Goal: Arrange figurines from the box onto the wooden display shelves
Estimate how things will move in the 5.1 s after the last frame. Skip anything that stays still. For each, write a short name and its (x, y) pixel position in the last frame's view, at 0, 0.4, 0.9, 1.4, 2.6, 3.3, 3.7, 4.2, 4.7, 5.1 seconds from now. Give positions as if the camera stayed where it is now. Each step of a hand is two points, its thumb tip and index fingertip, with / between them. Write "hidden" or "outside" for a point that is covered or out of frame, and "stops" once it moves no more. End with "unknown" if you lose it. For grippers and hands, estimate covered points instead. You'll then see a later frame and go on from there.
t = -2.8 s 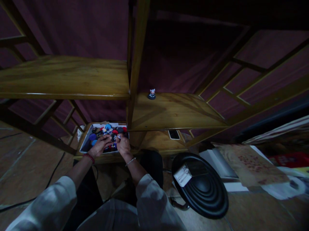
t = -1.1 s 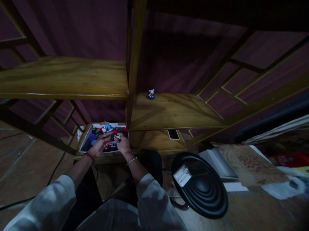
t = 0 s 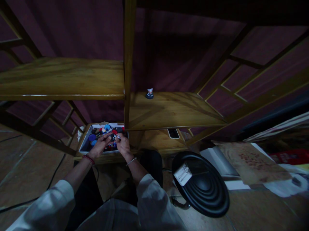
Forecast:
small white and black figurine: (117, 137) (117, 137) (117, 137) (117, 138) (122, 143) (128, 151) (130, 152) (132, 154) (135, 155) (137, 157)
black round figurine base: (113, 137) (113, 137) (113, 137) (113, 138) (116, 142) (120, 150) (122, 151) (125, 153) (127, 154) (130, 154)
left hand: (112, 137)/(113, 134) (113, 137)/(114, 134) (113, 138)/(114, 135) (113, 138)/(114, 135) (116, 142)/(118, 136) (117, 152)/(120, 143) (121, 153)/(124, 144) (123, 158)/(126, 145) (127, 160)/(128, 147) (132, 162)/(131, 148)
right hand: (117, 138)/(116, 135) (116, 138)/(115, 135) (116, 139)/(115, 137) (115, 139)/(114, 137) (121, 145)/(120, 141) (127, 154)/(127, 148) (128, 155)/(128, 150) (130, 156)/(130, 152) (133, 158)/(133, 154) (135, 159)/(134, 156)

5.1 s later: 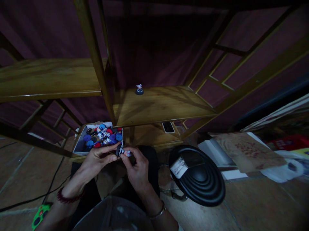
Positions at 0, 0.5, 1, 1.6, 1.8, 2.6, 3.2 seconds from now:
small white and black figurine: (126, 152) (125, 154) (125, 154) (130, 148) (130, 147) (122, 149) (121, 151)
left hand: (119, 157)/(120, 144) (118, 159)/(119, 146) (118, 160)/(119, 148) (119, 155)/(121, 141) (118, 152)/(120, 140) (111, 153)/(115, 143) (111, 156)/(115, 146)
right hand: (123, 155)/(122, 152) (122, 156)/(121, 153) (121, 156)/(121, 155) (127, 151)/(128, 147) (128, 150)/(128, 146) (121, 152)/(121, 146) (120, 154)/(119, 150)

